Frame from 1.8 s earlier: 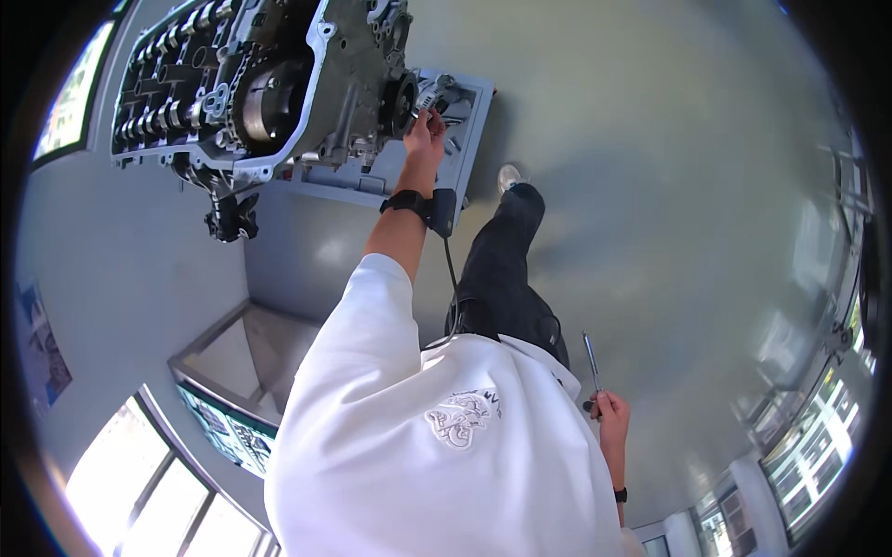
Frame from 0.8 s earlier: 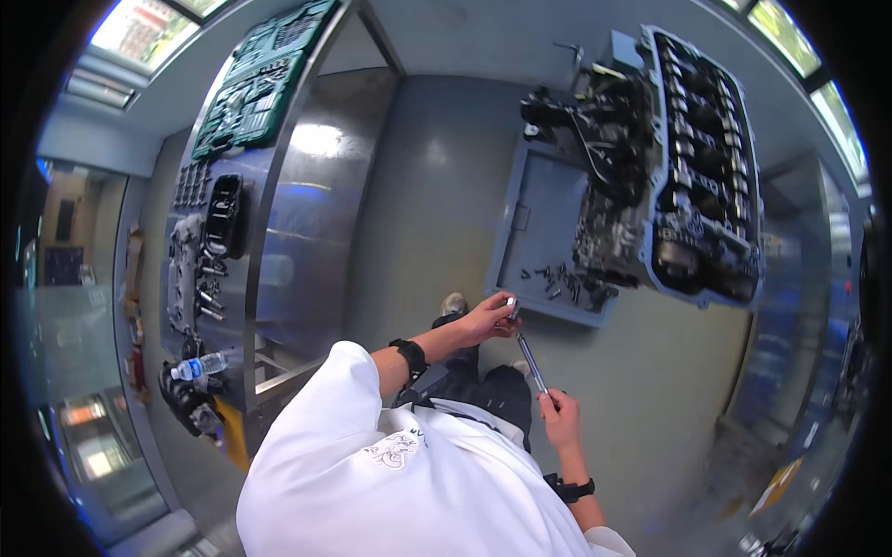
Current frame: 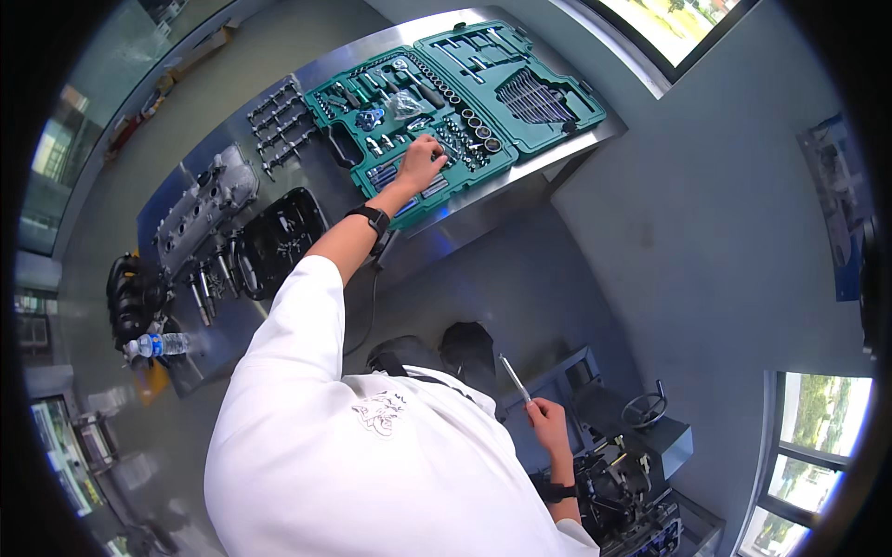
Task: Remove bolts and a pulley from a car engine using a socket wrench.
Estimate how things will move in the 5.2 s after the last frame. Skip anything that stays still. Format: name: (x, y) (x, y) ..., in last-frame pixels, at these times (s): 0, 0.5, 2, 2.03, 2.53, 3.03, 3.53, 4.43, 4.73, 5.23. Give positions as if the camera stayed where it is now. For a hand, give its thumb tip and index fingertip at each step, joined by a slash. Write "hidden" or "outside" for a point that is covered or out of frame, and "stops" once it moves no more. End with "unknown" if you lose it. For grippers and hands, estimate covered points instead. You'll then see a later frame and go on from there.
ratchet wrench with extension bar: (523, 390) (569, 277) (355, 474) (348, 477) (294, 515) outside outside (472, 538) (464, 533) (446, 523)
chrome socket: (436, 150) (453, 115) hidden hidden hidden hidden hidden hidden hidden hidden
chrome socket: hidden hidden (463, 481) (455, 491) (495, 522) hidden hidden (499, 525) (495, 527) (489, 509)
left hand: (445, 153)/(441, 150) (458, 121)/(458, 119) (459, 484)/(461, 482) (453, 496)/(455, 493) (490, 527)/(490, 524) (502, 518)/(504, 514) (503, 517)/(505, 511) (504, 526)/(501, 524) (489, 531)/(481, 533) (490, 528)/(478, 532)
right hand: (535, 398)/(532, 407) (576, 283)/(572, 295) (344, 477)/(338, 470) (335, 479)/(330, 470) (285, 517)/(283, 509) outside outside (466, 541)/(462, 538) (462, 536)/(461, 530) (453, 513)/(446, 518)

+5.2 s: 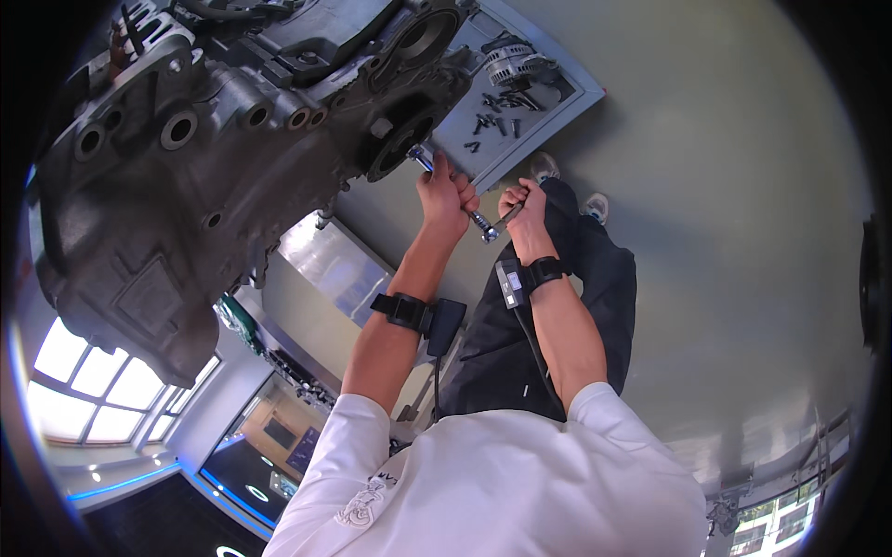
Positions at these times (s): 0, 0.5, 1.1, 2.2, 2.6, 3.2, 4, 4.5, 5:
ratchet wrench with extension bar: (478, 220) (479, 211) (508, 212) (501, 222) (500, 192) (492, 209) (512, 215) (495, 221) (497, 209)
chrome socket: (418, 153) (413, 153) (429, 150) (425, 146) (427, 123) (418, 149) (433, 141) (426, 143) (428, 156)
left hand: (446, 143)/(457, 168) (488, 186)/(470, 198) (496, 190)/(488, 197) (502, 147)/(508, 175) (505, 147)/(508, 178) (512, 152)/(513, 181) (515, 159)/(521, 173) (518, 164)/(521, 181) (500, 140)/(509, 162)
right hand: (527, 171)/(534, 186) (519, 170)/(528, 181) (560, 147)/(567, 160) (540, 224)/(536, 248) (490, 270)/(498, 289) (530, 203)/(525, 231) (513, 228)/(517, 253) (455, 284)/(473, 295) (441, 271)/(455, 287)

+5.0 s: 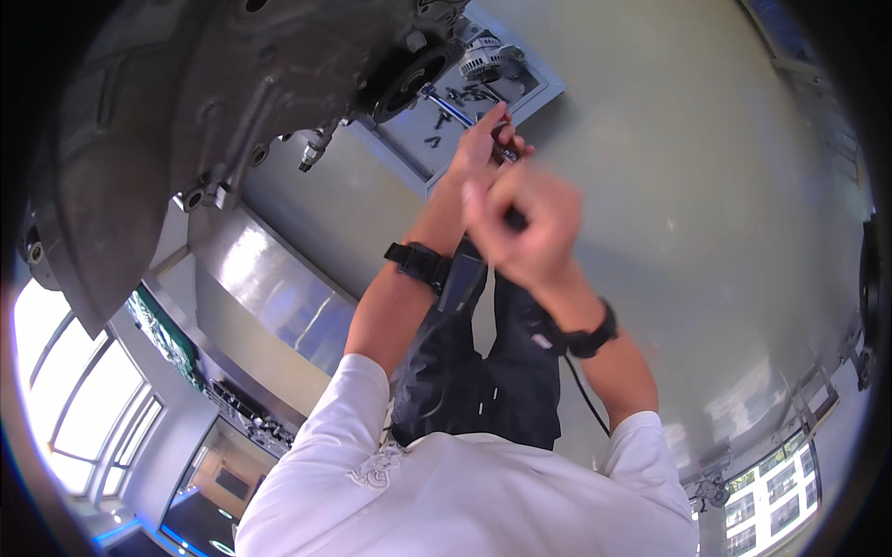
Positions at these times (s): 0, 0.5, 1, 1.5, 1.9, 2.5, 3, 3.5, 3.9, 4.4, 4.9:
ratchet wrench with extension bar: (499, 146) (493, 158) (499, 163) (505, 159) (499, 152) (505, 148) (503, 159) (509, 157) (511, 152) (530, 147) (516, 159)
chrome socket: (426, 92) (414, 83) (421, 96) (423, 85) (433, 84) (431, 81) (430, 85) (433, 79) (433, 67) (450, 58) (443, 74)
large pulley bolt with washer: hidden (407, 76) (412, 92) (413, 80) (423, 78) (423, 76) (420, 79) (423, 73) (423, 61) (438, 51) (432, 66)
left hand: (485, 96)/(495, 116) (449, 88)/(459, 126) (445, 82)/(454, 115) (458, 74)/(466, 108) (475, 74)/(473, 109) (467, 72)/(469, 104) (478, 95)/(469, 110) (470, 86)/(468, 106) (469, 81)/(472, 98) (490, 74)/(484, 97) (511, 86)/(491, 104)
right hand: (455, 198)/(475, 213) (512, 157)/(519, 152) (521, 155)/(515, 151) (521, 160)/(515, 161) (491, 177)/(499, 180) (508, 141)/(526, 169) (532, 150)/(531, 169) (551, 143)/(546, 165) (552, 139)/(550, 161) (563, 137)/(558, 158) (508, 173)/(536, 169)

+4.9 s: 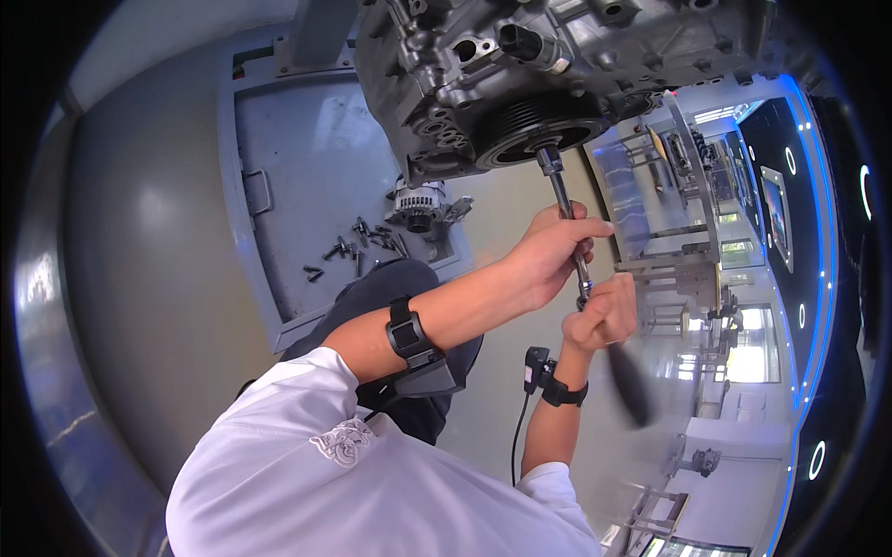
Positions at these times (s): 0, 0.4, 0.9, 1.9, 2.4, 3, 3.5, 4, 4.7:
left hand: (611, 207)/(578, 217) (598, 191)/(573, 210) (596, 176)/(568, 204) (602, 180)/(575, 212) (602, 199)/(571, 210) (606, 198)/(579, 212) (592, 187)/(562, 207) (595, 207)/(563, 216) (563, 173)/(564, 211)
right hand: (612, 289)/(598, 301) (645, 275)/(616, 305) (613, 282)/(599, 306) (610, 279)/(598, 304) (634, 278)/(607, 311) (617, 283)/(599, 304) (637, 277)/(605, 305) (645, 280)/(612, 303) (655, 272)/(621, 303)

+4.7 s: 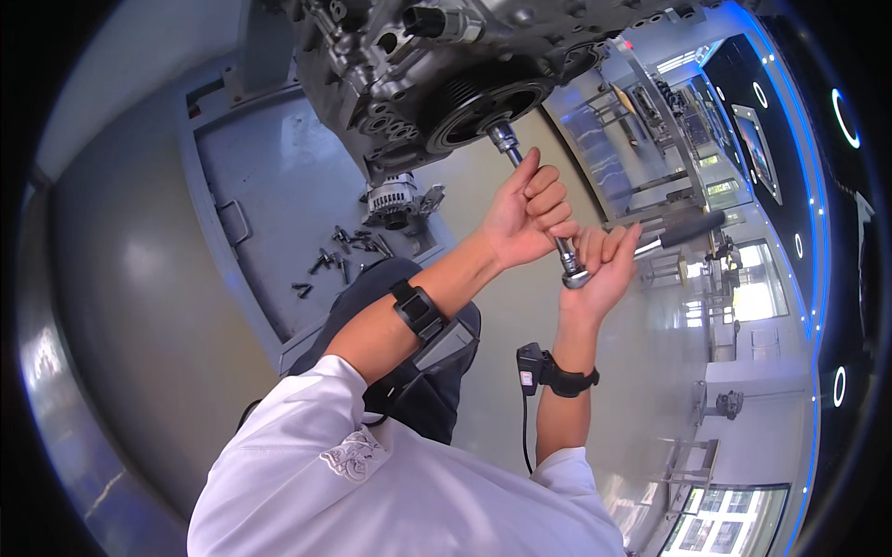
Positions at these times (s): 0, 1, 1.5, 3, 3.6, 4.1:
ratchet wrench with extension bar: (571, 265) (561, 268) (574, 263) (566, 257) (563, 259) (573, 289)
chrome socket: (503, 138) (511, 143) (518, 142) (513, 145) (502, 142) (521, 184)
large pulley bolt with washer: (496, 124) (501, 128) (507, 128) (506, 130) (495, 124) (507, 149)
left hand: (531, 151)/(537, 189) (488, 115)/(524, 134) (556, 164)/(542, 198) (549, 163)/(555, 194) (539, 157)/(548, 182) (499, 143)/(517, 153)
right hand: (640, 235)/(611, 272) (629, 246)/(603, 280) (617, 263)/(593, 283) (587, 265)/(576, 276) (616, 247)/(592, 271) (640, 290)/(609, 312)

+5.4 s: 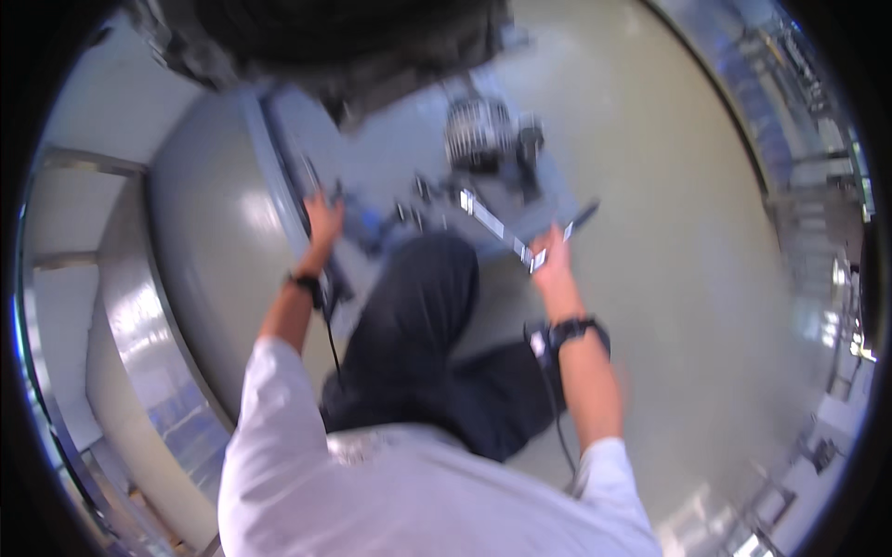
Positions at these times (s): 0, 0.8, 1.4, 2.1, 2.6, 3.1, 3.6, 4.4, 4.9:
ratchet wrench with extension bar: (527, 253) (456, 294) (456, 294) (456, 294) (456, 294) (456, 294) (441, 225) (473, 298) (459, 320)
chrome socket: (468, 202) (423, 212) (423, 212) (423, 212) (423, 212) (423, 212) (417, 192) (421, 260) hidden
large pulley bolt with washer: (315, 177) hidden hidden (346, 215) stops
left hand: (331, 208)/(313, 193) (320, 82)/(228, 33) (332, 51)/(264, 26) (371, 61)/(328, 61) (371, 61)/(326, 52) (369, 136)/(324, 106) (341, 382)/(343, 374) (398, 232)/(391, 234) (417, 221)/(420, 201)
right hand: (544, 226)/(544, 244) (527, 71)/(561, 4) outside outside outside (494, 161)/(502, 136) (459, 252)/(457, 235) (507, 313)/(520, 318) (418, 338)/(449, 327)

